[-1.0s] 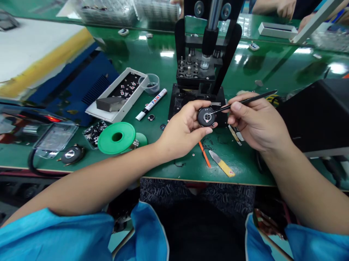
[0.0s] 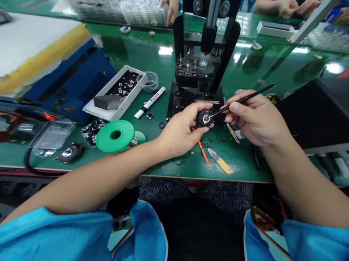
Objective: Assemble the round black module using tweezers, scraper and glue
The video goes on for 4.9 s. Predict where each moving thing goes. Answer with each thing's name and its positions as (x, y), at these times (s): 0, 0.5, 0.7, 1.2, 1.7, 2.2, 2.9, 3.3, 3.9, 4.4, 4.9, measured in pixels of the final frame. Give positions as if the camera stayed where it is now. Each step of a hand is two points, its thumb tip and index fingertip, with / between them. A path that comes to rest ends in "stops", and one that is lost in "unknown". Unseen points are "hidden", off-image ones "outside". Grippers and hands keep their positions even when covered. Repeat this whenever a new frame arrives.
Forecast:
round black module: (206, 118) (205, 114) (204, 114) (206, 116) (204, 113) (204, 113) (204, 114) (204, 116) (206, 117) (195, 108) (197, 110)
yellow-handled scraper blade: (220, 162) (220, 162) (220, 162) (220, 162) (220, 162) (220, 162) (220, 162) (220, 162) (220, 162) (220, 162) (220, 154)
left hand: (206, 131)/(214, 108) (210, 130)/(210, 105) (211, 130)/(208, 105) (212, 133)/(208, 107) (210, 129)/(206, 104) (208, 129)/(207, 103) (209, 128)/(209, 104) (205, 128)/(213, 106) (207, 130)/(216, 105) (206, 116)/(201, 95) (204, 120)/(204, 98)
right hand: (228, 104)/(230, 103) (229, 103)/(232, 100) (228, 102)/(231, 100) (227, 103)/(232, 102) (230, 101)/(235, 99) (228, 103)/(232, 100) (228, 105)/(231, 101) (226, 108)/(230, 105) (225, 108)/(231, 109) (223, 138)/(225, 137) (223, 157)/(228, 157)

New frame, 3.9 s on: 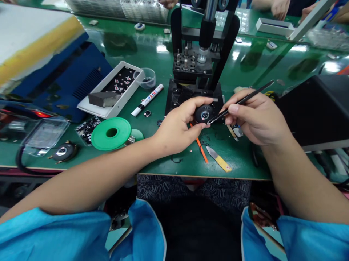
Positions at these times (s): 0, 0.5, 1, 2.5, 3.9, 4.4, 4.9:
round black module: (204, 115) (193, 106) (195, 107) (200, 120) (200, 122) (200, 121) (199, 118)
yellow-handled scraper blade: (219, 159) (219, 159) (218, 151) (214, 121) (213, 123) (213, 122) (217, 121)
left hand: (206, 127)/(215, 102) (204, 114)/(199, 93) (202, 117)/(202, 95) (197, 126)/(212, 102) (197, 127)/(216, 105) (197, 126)/(213, 104) (198, 124)/(212, 102)
right hand: (224, 104)/(229, 106) (221, 136)/(223, 135) (222, 155)/(226, 155) (216, 122)/(215, 125) (216, 124)/(215, 129) (217, 123)/(215, 129) (217, 122)/(217, 125)

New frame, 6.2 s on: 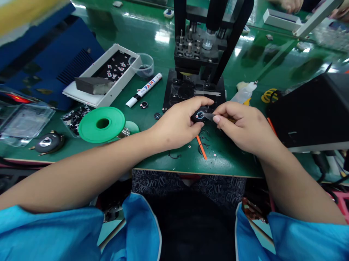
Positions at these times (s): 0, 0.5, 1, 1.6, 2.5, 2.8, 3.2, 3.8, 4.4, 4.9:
yellow-handled scraper blade: (217, 117) (215, 119) (211, 120) (210, 121) (209, 121) (209, 120) (210, 119) (213, 117) (214, 116) (210, 123)
left hand: (199, 123)/(213, 104) (198, 122)/(212, 108) (198, 124)/(211, 114) (198, 125)/(212, 116) (197, 125)/(211, 115) (197, 124)/(211, 113) (198, 123)/(212, 113) stops
right hand: (216, 118)/(215, 123) (212, 119)/(216, 127) (211, 120)/(217, 130) (211, 121)/(217, 131) (211, 122)/(221, 131) (211, 121)/(220, 131) (211, 121)/(218, 130) (213, 119)/(213, 128) (213, 118)/(216, 127) (211, 123)/(212, 130)

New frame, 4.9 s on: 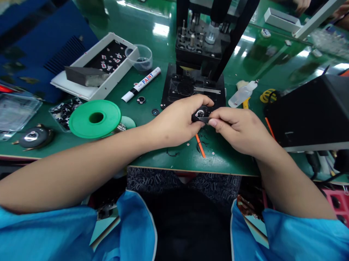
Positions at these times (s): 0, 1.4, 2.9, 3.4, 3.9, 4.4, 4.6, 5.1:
round black module: (201, 113) (203, 108) stops
yellow-handled scraper blade: (209, 121) (213, 112) (212, 112) (213, 112) (215, 109) (214, 111) stops
left hand: (200, 122)/(213, 109) (201, 121)/(216, 96) (201, 119)/(215, 96) (207, 119)/(218, 95) (205, 121)/(217, 93) (203, 119)/(217, 91) stops
right hand: (211, 121)/(211, 129) (206, 110)/(214, 122) (204, 109)/(213, 122) (206, 109)/(216, 122) (209, 104)/(215, 118) (206, 107)/(217, 122) stops

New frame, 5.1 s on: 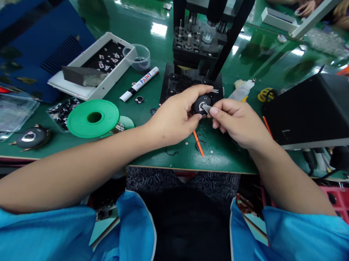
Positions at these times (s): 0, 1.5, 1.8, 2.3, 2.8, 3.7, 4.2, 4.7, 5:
yellow-handled scraper blade: (211, 110) (209, 109) (210, 110) (212, 109) (220, 109) (219, 110) stops
left hand: (201, 118)/(216, 91) (203, 115)/(214, 92) (202, 118)/(214, 92) (201, 120)/(215, 94) (199, 124)/(218, 94) (201, 126)/(216, 95) stops
right hand: (203, 108)/(213, 121) (203, 106)/(214, 122) (203, 107)/(213, 123) (210, 111)/(213, 120) (211, 112)/(213, 111) (209, 114)/(212, 114) (207, 116)/(209, 119) (207, 115)/(211, 111) (207, 115)/(210, 114)

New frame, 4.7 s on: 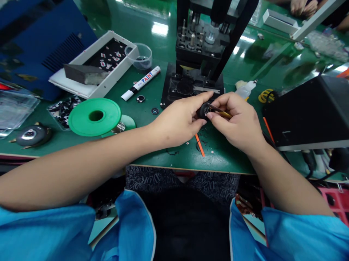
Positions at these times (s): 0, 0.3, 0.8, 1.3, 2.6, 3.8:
round black module: (206, 111) (205, 111) (206, 109) (205, 110) (206, 104) (205, 110)
yellow-handled scraper blade: (220, 111) (219, 112) (219, 114) (219, 112) (221, 100) (214, 108)
right hand: (208, 116)/(212, 112) (208, 115)/(211, 114) (208, 116)/(212, 117) (209, 115)/(210, 113) (216, 98)/(217, 107) (202, 106)/(217, 120)

